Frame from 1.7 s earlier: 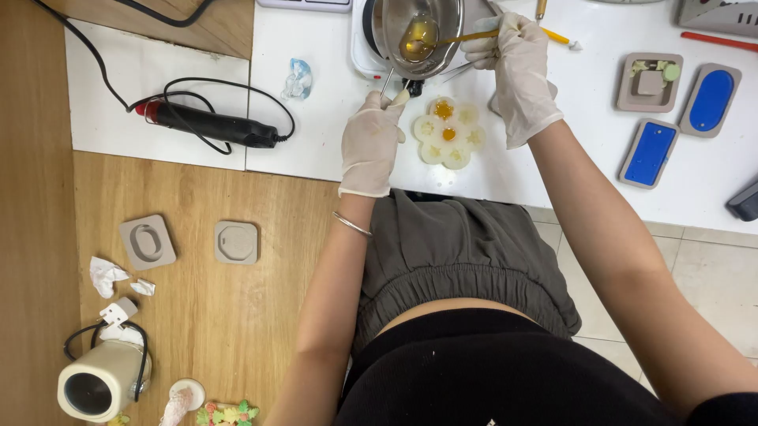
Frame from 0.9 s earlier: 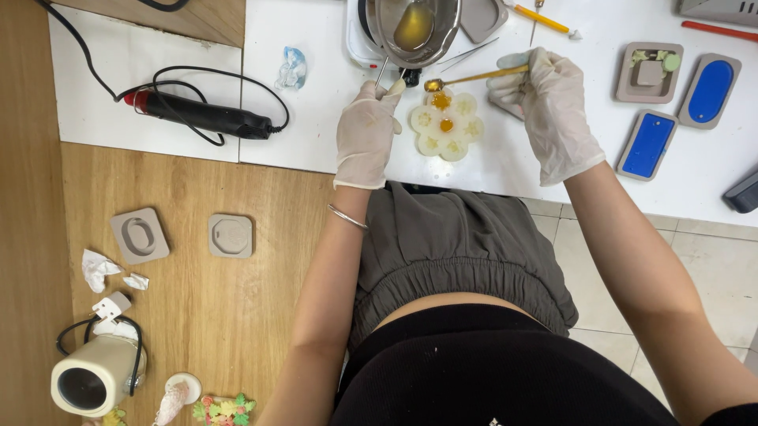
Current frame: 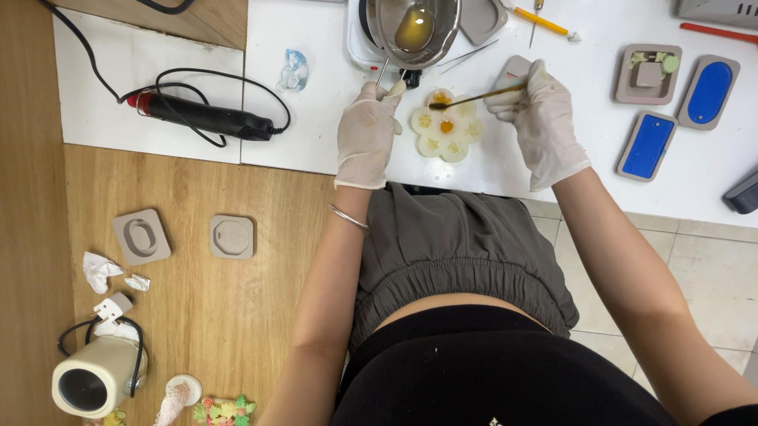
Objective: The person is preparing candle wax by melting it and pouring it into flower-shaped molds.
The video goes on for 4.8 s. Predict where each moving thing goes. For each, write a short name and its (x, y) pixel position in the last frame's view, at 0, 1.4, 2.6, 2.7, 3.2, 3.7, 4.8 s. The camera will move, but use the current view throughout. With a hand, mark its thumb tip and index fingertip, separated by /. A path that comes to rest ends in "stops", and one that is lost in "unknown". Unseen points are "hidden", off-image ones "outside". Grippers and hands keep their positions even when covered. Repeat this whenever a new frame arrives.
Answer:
stainless steel melting pot: (417, 22) (420, 23) (423, 7) stops
long gold spoon: (480, 97) (480, 70) (466, 26) (466, 26) (473, 33) (473, 105) (467, 25)
right hand: (541, 59)/(511, 84) (543, 40)/(509, 57) outside/(494, 10) outside/(493, 12) outside/(503, 19) (523, 71)/(499, 90) outside/(497, 10)

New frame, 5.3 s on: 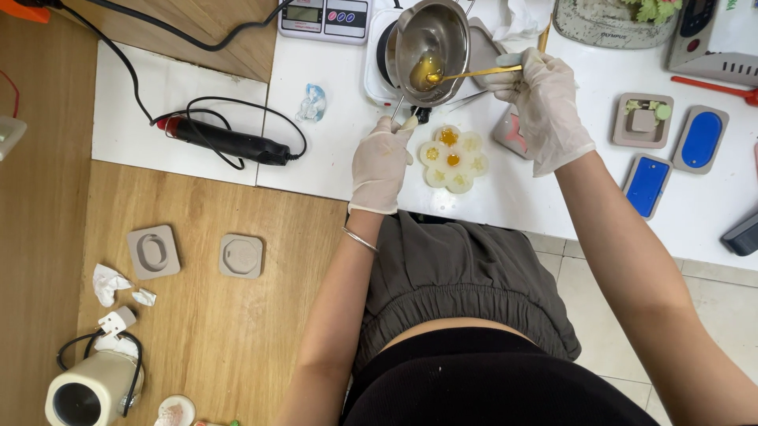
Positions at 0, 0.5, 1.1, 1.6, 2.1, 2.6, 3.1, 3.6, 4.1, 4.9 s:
long gold spoon: (476, 73) (474, 145) (494, 81) (466, 66) (475, 75) (474, 144) (489, 123) (463, 69) (466, 72) (475, 144)
right hand: (527, 47)/(504, 60) (513, 115)/(496, 131) (566, 52)/(526, 69) (508, 36)/(491, 53) (529, 48)/(501, 63) (514, 115)/(495, 131) (551, 90)/(516, 113) (508, 41)/(488, 57) (520, 48)/(493, 62) (516, 112)/(496, 133)

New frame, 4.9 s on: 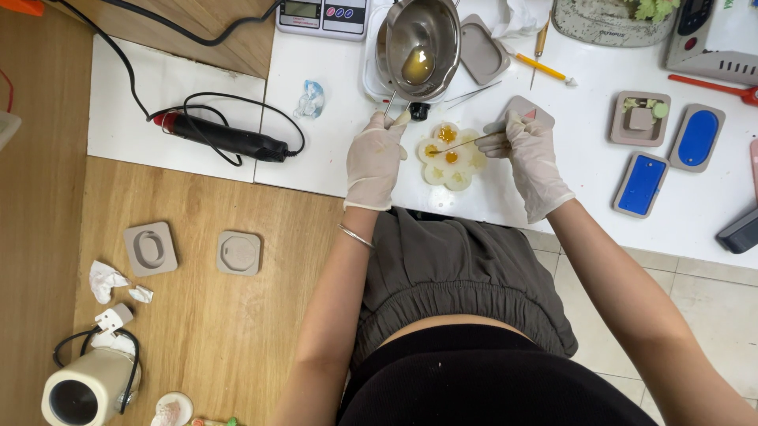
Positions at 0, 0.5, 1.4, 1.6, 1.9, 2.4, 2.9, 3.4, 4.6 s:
long gold spoon: (470, 141) (479, 66) (470, 71) (478, 99) (469, 138) (473, 143) (470, 66) (457, 66) (471, 142)
right hand: (511, 108)/(491, 130) (546, 33)/(511, 51) (527, 44)/(497, 62) (535, 71)/(505, 90) (513, 110)/(490, 129) (522, 111)/(494, 135) (534, 31)/(503, 50) (507, 38)/(483, 56) (520, 112)/(497, 134)

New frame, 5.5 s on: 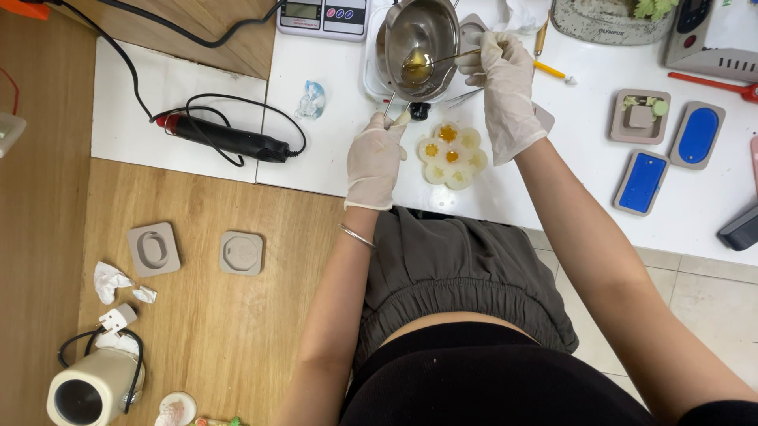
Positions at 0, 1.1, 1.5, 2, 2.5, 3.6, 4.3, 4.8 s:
long gold spoon: (452, 57) (477, 86) (469, 138) (468, 142) (487, 72) (471, 100) (472, 143) (462, 66)
right hand: (487, 33)/(478, 40) (534, 62)/(516, 69) (508, 114)/(493, 127) (507, 112)/(491, 130) (548, 44)/(522, 61) (522, 76)/(500, 92) (519, 111)/(497, 133) (508, 42)/(487, 56)

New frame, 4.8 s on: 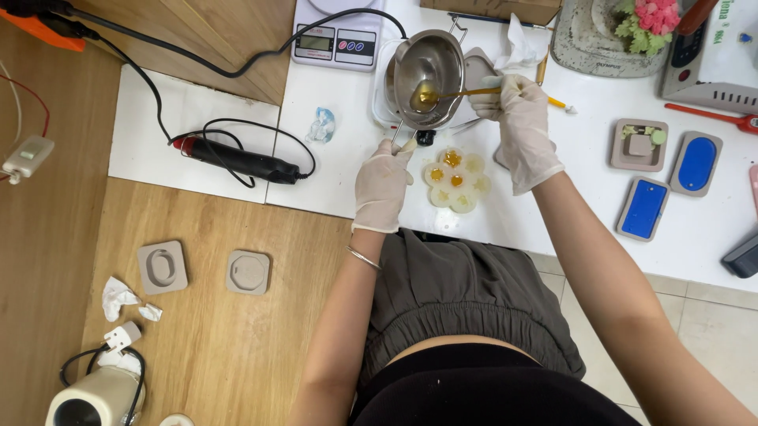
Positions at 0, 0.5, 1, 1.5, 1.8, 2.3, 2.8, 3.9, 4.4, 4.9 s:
stainless steel melting pot: (429, 79) (427, 80) (426, 80) (428, 86) (428, 89) (428, 88) (429, 90) (424, 106) (427, 99) (430, 99)
long gold spoon: (464, 92) (463, 98) (482, 145) (477, 177) (480, 169) (468, 95) (469, 104) (482, 167) (466, 100) (463, 100)
right hand: (508, 70)/(488, 83) (511, 79)/(488, 90) (530, 124)/(508, 133) (517, 152)/(499, 168) (533, 146)/(508, 161) (515, 76)/(495, 86) (521, 87)/(497, 96) (534, 140)/(510, 159) (510, 74)/(500, 94) (508, 74)/(490, 89)

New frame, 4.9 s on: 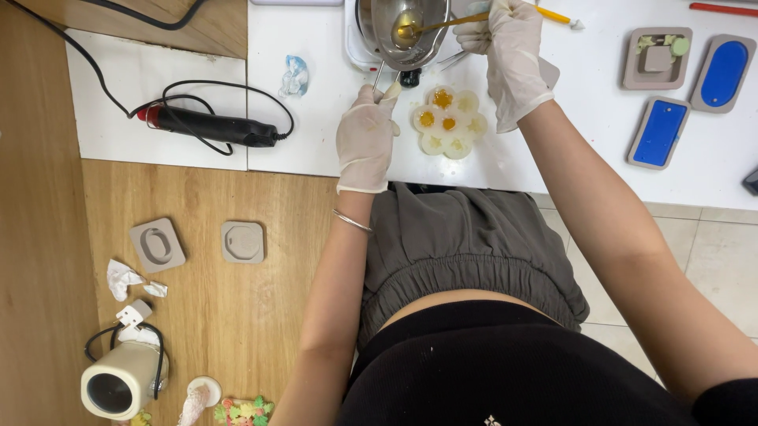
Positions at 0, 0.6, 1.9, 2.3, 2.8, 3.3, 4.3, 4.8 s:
long gold spoon: (450, 24) (482, 35) (516, 68) (450, 29) (451, 31) (452, 34) (511, 105) (524, 86)
right hand: outside/(480, 7) (548, 6)/(518, 23) (590, 34)/(546, 55) outside/(476, 15) outside/(480, 18) (500, 4)/(485, 22) (563, 81)/(539, 97) (597, 61)/(552, 82)

